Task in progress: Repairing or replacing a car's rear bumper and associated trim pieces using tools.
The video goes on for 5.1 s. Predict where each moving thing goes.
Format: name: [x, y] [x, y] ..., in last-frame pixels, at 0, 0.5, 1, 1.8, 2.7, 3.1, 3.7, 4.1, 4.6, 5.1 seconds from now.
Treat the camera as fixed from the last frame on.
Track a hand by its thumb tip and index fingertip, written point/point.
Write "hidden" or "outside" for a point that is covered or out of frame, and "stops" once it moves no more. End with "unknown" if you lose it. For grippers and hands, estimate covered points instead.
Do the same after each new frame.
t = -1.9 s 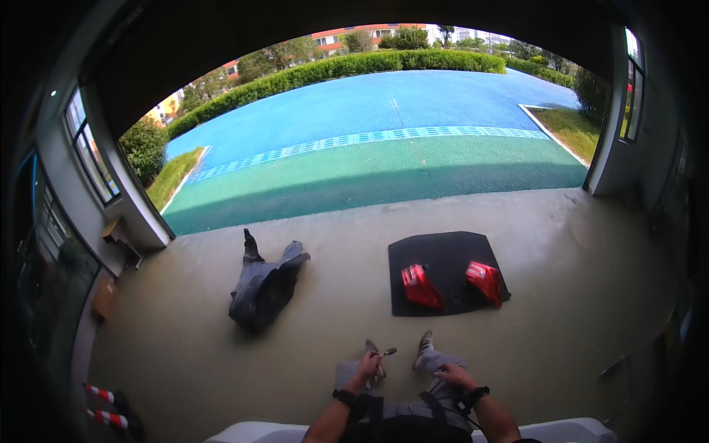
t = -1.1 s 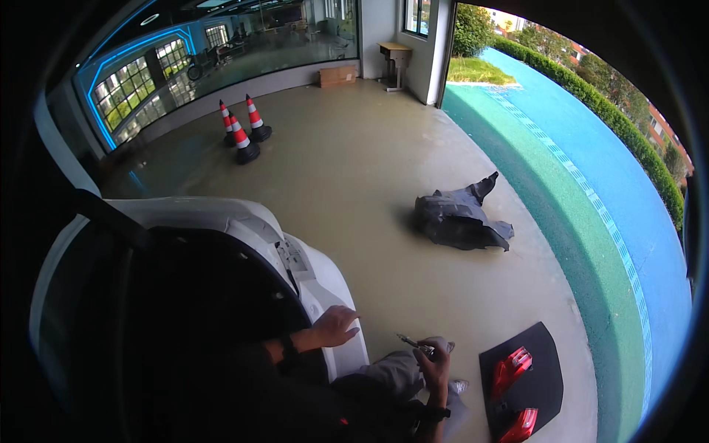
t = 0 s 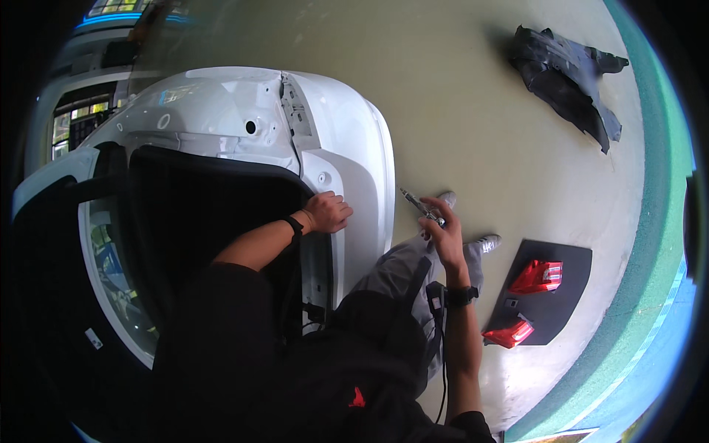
ratchet wrench with extension bit: [430, 214] [371, 182] [362, 190] [372, 202] [369, 197] [377, 189] [367, 181] [363, 182] [365, 183] [359, 184]
right hand: [425, 221]/[426, 201] [374, 192]/[367, 185] [361, 197]/[355, 192] [366, 181]/[360, 176] [356, 178]/[353, 175] [360, 177]/[365, 171] [356, 183]/[360, 174] [358, 182]/[353, 178] stops

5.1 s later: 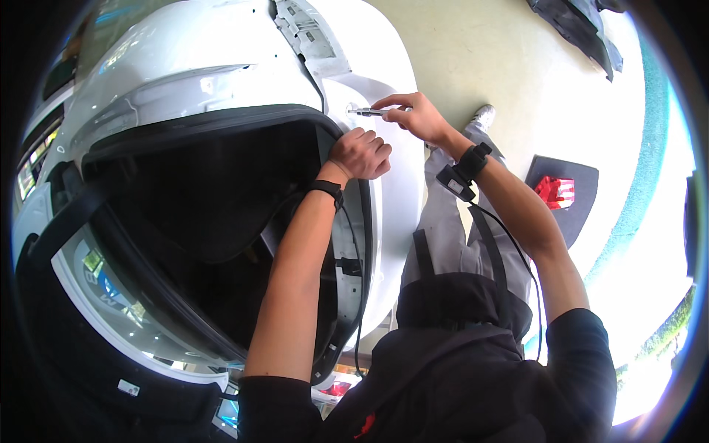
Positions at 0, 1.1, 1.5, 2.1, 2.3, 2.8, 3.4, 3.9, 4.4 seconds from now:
ratchet wrench with extension bit: [390, 112] hidden hidden [494, 142] hidden hidden hidden [423, 340] hidden
left hand: [385, 151]/[380, 151] [410, 165]/[410, 162] [395, 323]/[393, 317] [534, 336]/[530, 321] [470, 412]/[473, 402] [470, 312]/[471, 305] [551, 267]/[552, 262] [506, 299]/[506, 293] [475, 333]/[476, 329]
right hand: [391, 114]/[380, 107] [587, 195]/[588, 193] [496, 61]/[497, 57] [485, 155]/[486, 146] [529, 125]/[529, 116] [542, 157]/[543, 144] [458, 235]/[456, 225] [429, 341]/[425, 338] [431, 297]/[431, 292]

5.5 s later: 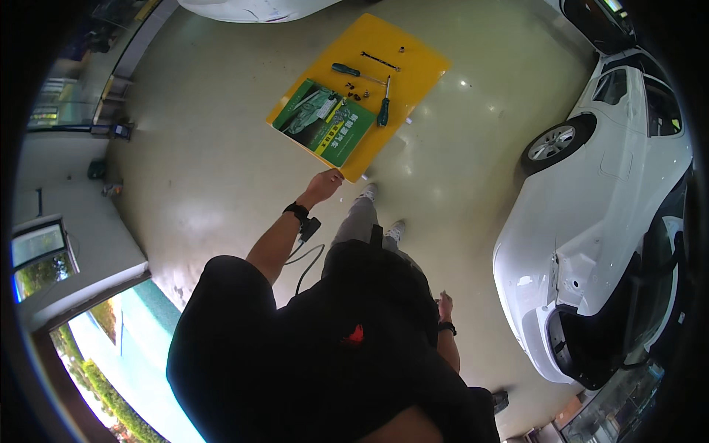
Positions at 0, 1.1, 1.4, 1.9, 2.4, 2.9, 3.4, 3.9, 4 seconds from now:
right hand: [441, 294]/[440, 293] [414, 313]/[413, 312] [416, 312]/[416, 312] [416, 310]/[415, 309] [415, 306]/[415, 305] [413, 303]/[413, 302] [400, 264]/[401, 261] [376, 263]/[378, 259] [372, 265]/[374, 262]

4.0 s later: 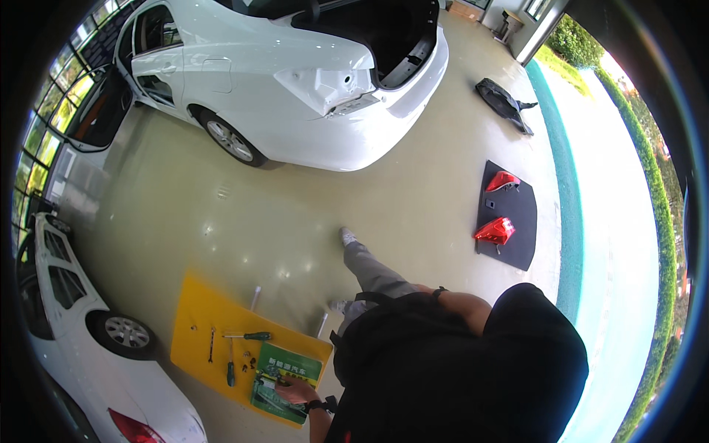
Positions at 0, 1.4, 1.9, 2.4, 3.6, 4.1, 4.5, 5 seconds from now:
ratchet wrench with extension bit: hidden hidden [440, 286] [453, 283] hidden [428, 322] [450, 306] [497, 258]
screw with washer: hidden hidden hidden hidden [249, 378] [325, 354] [405, 276] [462, 233]
left hand: [283, 376]/[280, 381] [328, 366]/[312, 368] [393, 402]/[392, 401] [323, 376]/[319, 375] [248, 378]/[247, 375] [318, 355]/[322, 350] [398, 274]/[409, 272] [454, 224]/[468, 226]
right hand: [404, 294]/[400, 292] [452, 294]/[450, 289] [438, 287]/[437, 287] [447, 284]/[446, 283] [457, 339]/[455, 336] [426, 329]/[426, 321] [451, 310]/[449, 299] [496, 259]/[497, 251]

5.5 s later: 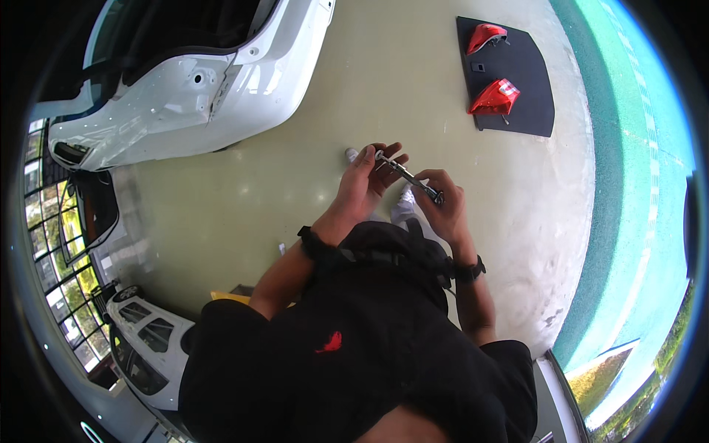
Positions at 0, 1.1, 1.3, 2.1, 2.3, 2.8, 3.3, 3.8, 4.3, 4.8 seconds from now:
ratchet wrench with extension bit: [421, 185] [302, 66] [300, 60] [280, 56] [272, 64] [259, 97] [250, 155] [264, 162] hidden hidden
screw with washer: [379, 156] [273, 66] [270, 63] [259, 42] [256, 45] [267, 63] [279, 65] stops
left hand: [368, 144]/[386, 144] [272, 64]/[284, 60] [270, 62]/[280, 57] [260, 39]/[270, 36] [256, 42]/[268, 38] [235, 90]/[245, 87] [226, 149]/[232, 147] [244, 154]/[251, 152] [261, 161]/[267, 161] [261, 156]/[262, 161]
right hand: [418, 187]/[421, 175] [301, 68]/[299, 56] [299, 59]/[295, 49] [273, 29]/[278, 37] [265, 35]/[265, 47] [269, 59]/[273, 66] [280, 64]/[285, 65] [279, 60]/[284, 62] [273, 58]/[281, 60] [271, 60]/[281, 62]

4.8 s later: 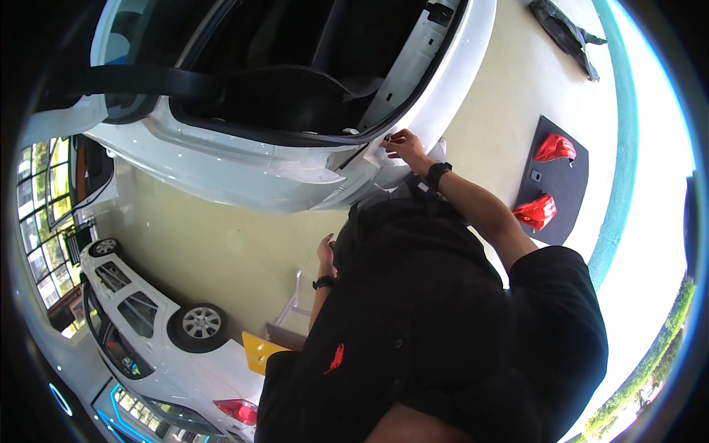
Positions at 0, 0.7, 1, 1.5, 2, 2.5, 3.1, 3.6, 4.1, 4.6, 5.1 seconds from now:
left hand: [332, 231]/[334, 240] [347, 243]/[349, 241] [341, 241]/[345, 237] [339, 236]/[344, 232] [344, 237]/[349, 234] [345, 236]/[350, 232] [343, 233]/[350, 230] [344, 233]/[349, 231] [343, 234]/[348, 233] [345, 231]/[350, 231] [348, 234]/[353, 236]

